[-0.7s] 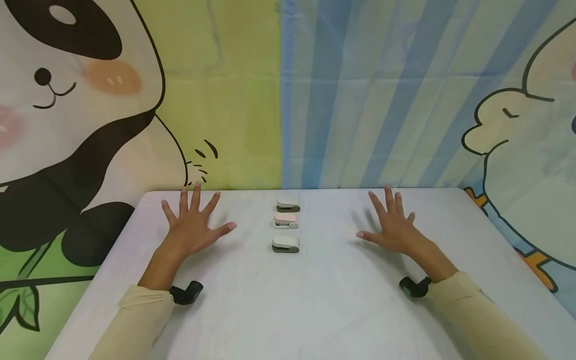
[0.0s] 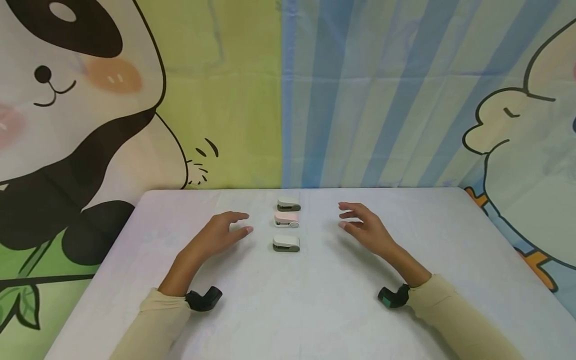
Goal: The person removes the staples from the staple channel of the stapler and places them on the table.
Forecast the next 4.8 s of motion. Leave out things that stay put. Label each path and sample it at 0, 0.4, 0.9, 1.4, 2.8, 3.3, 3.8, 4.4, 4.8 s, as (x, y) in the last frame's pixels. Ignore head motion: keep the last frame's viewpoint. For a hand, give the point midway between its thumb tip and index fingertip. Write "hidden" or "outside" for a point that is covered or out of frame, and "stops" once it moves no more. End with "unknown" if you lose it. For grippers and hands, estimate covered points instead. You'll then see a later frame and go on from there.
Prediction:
white and olive mini stapler: (286, 244) (286, 244) (287, 247) (289, 258) (288, 259) (289, 261) (296, 260) (296, 260) (290, 262)
left hand: (247, 225) (273, 240) (284, 249) (285, 260) (281, 267) stops
right hand: (338, 215) (313, 228) (292, 244) (291, 257) (280, 261) (293, 256) (307, 256) (302, 254) (288, 258)

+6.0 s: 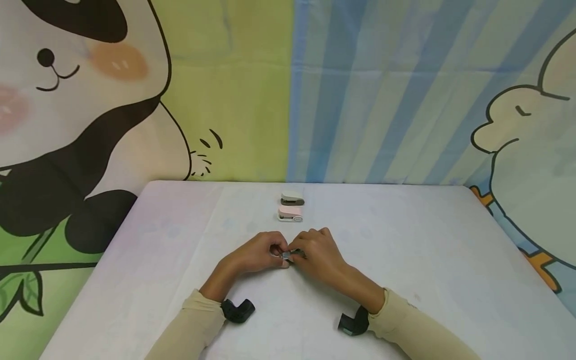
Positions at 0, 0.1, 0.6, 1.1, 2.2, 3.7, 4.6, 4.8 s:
white and olive mini stapler: (291, 257) (291, 257) (290, 256) (299, 255) (301, 254) (299, 255) (309, 247) (320, 242)
small strip of staples: (286, 255) (287, 256) (286, 255) (297, 237) (325, 205) stops
left hand: (285, 261) (285, 261) (285, 261) (286, 261) (286, 263) (286, 262) (296, 252) (308, 248)
right hand: (286, 255) (285, 255) (285, 254) (299, 236) (327, 205) (312, 238) (330, 241) (341, 236)

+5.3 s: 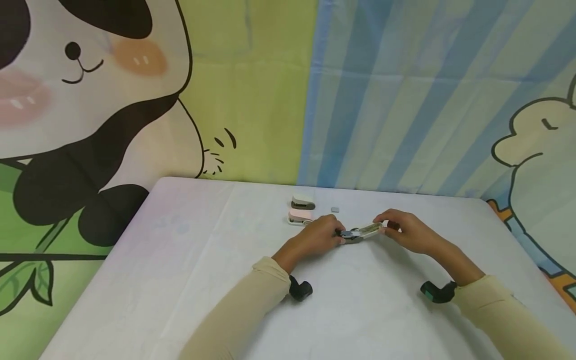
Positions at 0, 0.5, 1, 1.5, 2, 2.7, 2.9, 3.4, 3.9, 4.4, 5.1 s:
white and olive mini stapler: (358, 234) (374, 221) (374, 217) stops
pink mini stapler: (301, 217) (301, 217) (301, 217) (301, 217) (301, 217) (301, 217) (301, 217) (300, 219) (304, 230) (313, 250) (314, 268)
left hand: (343, 238) (359, 224) (360, 221) (354, 218) (339, 208) (294, 210) (290, 216) (292, 223) (294, 233) (300, 255) (304, 274)
right hand: (376, 228) (393, 216) (393, 215) (392, 208) (365, 201) (315, 214) (308, 217) (304, 220) (309, 233) (317, 253) (318, 272)

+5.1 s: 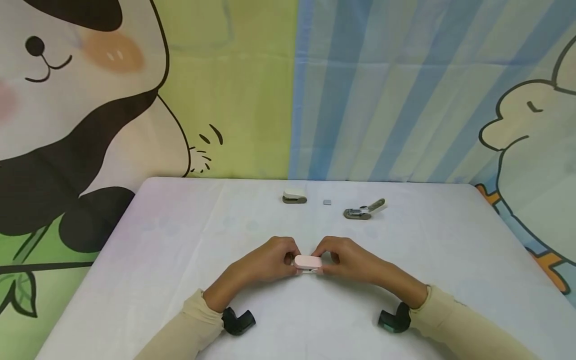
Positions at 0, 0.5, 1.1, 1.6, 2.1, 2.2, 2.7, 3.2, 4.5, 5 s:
right hand: (312, 268) (297, 266) (293, 264) (294, 263) (294, 264) (294, 264) (294, 263) (303, 257) (333, 261) (317, 255)

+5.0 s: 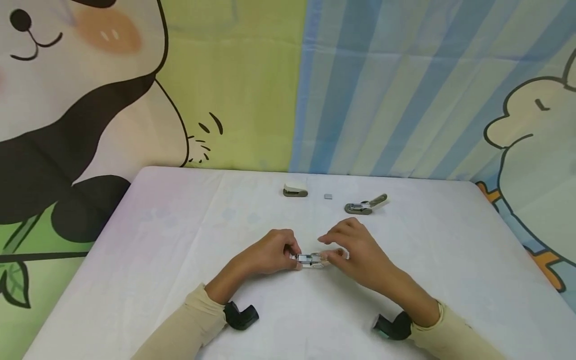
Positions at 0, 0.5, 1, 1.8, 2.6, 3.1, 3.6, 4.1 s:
pink mini stapler: (315, 259) (304, 261) (305, 261) (302, 259) (303, 259) (305, 261) (306, 261) (314, 261)
small strip of staples: (303, 258) (303, 258) (302, 258) (300, 255) (299, 255) (301, 256) (306, 256) (314, 238)
right hand: (319, 251) (306, 262) (307, 262) (300, 258) (298, 258) (303, 257) (306, 258) (314, 240)

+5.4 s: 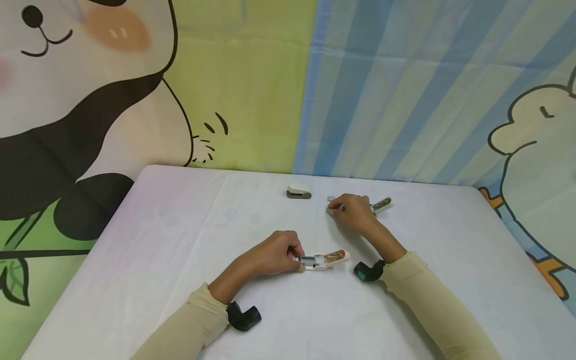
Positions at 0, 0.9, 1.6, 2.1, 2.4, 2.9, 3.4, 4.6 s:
pink mini stapler: (320, 261) (321, 261) (320, 261) (321, 261) (322, 261) (323, 261) (343, 250) (371, 227)
left hand: (301, 266) (301, 266) (301, 267) (301, 267) (301, 267) (304, 266) (322, 254) (350, 229)
right hand: (328, 210) (334, 209) (340, 239) (339, 261) (339, 260) (340, 257) (359, 245) (387, 223)

